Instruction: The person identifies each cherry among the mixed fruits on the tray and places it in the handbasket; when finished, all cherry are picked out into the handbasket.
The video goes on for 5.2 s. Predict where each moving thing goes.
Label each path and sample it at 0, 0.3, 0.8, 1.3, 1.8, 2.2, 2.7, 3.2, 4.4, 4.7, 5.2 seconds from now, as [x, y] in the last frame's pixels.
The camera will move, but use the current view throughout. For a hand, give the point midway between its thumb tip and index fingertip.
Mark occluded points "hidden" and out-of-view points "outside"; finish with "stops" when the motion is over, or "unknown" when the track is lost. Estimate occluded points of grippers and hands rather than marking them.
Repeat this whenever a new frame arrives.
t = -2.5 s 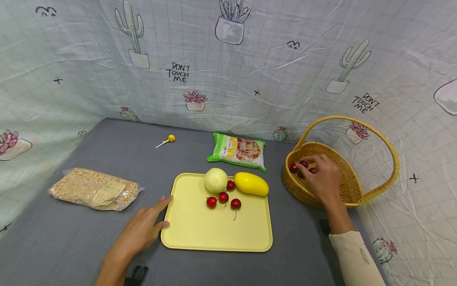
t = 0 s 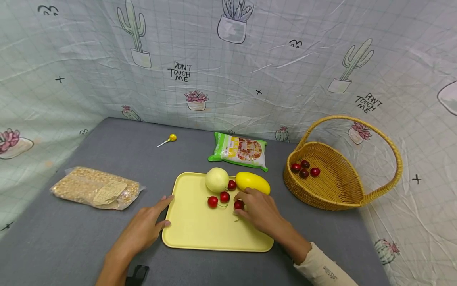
dark red cherry: [239, 205] [239, 204] [248, 191] [264, 178] [279, 169] [293, 164] [311, 161] [324, 160] [319, 159] [317, 161] [315, 163]
right hand: [233, 208] [234, 207] [246, 193] [261, 180] [278, 170] [292, 165] [311, 160] [323, 159] [318, 158] [315, 161] [313, 163]

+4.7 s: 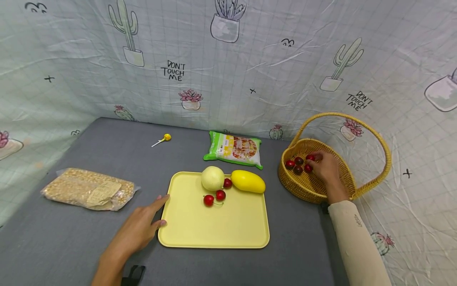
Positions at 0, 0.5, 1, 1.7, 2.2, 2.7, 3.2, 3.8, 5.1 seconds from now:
red cherry: [208, 200] [208, 200] [208, 200] [208, 200] [208, 200] [208, 200] [208, 200] [210, 204] [217, 205]
right hand: [309, 158] [307, 160] [314, 150] [293, 147] [259, 164] [229, 188] [210, 205] [208, 206] [216, 208]

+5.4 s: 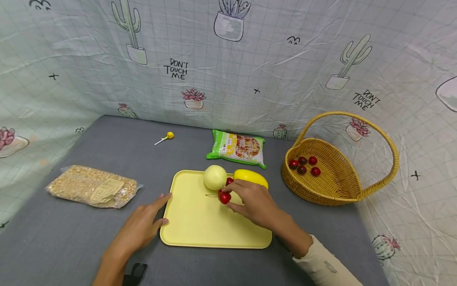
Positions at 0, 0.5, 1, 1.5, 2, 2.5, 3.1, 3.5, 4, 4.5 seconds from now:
red cherry: [225, 198] [242, 183] [267, 167] [290, 159] [313, 154] [326, 153] [324, 161] [322, 163] [318, 164] [318, 164]
right hand: [223, 200] [241, 186] [266, 171] [290, 161] [312, 154] [325, 153] [324, 160] [322, 164] [321, 164] [324, 155]

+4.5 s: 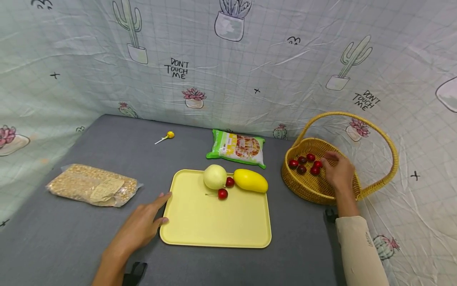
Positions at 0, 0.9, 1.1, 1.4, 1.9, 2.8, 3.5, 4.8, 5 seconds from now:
red cherry: [223, 194] [223, 194] [223, 194] [223, 194] [223, 194] [223, 194] [226, 203] [248, 185] [256, 177]
right hand: [324, 155] [296, 154] [282, 159] [263, 170] [239, 188] [219, 201] [224, 209] [245, 189] [254, 181]

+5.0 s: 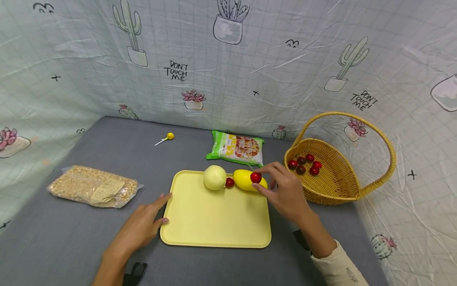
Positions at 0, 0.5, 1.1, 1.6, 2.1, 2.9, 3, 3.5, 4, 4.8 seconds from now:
red cherry: [256, 177] [276, 162] [301, 155] [312, 156] [316, 160] [310, 168] stops
right hand: [253, 181] [275, 165] [299, 156] [312, 156] [315, 160] [309, 169] [309, 169] [308, 168] [312, 156] [266, 170]

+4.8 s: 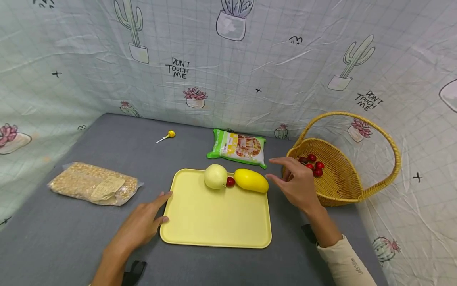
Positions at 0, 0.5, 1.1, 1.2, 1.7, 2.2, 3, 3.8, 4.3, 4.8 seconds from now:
dark red cherry: [230, 182] [230, 182] [230, 183] [230, 185] [233, 189] [229, 198] [231, 190] [270, 165] [292, 160] [303, 162]
right hand: [268, 170] [236, 185] [228, 188] [228, 188] [230, 191] [225, 201] [228, 193] [268, 167] [290, 161] [303, 162]

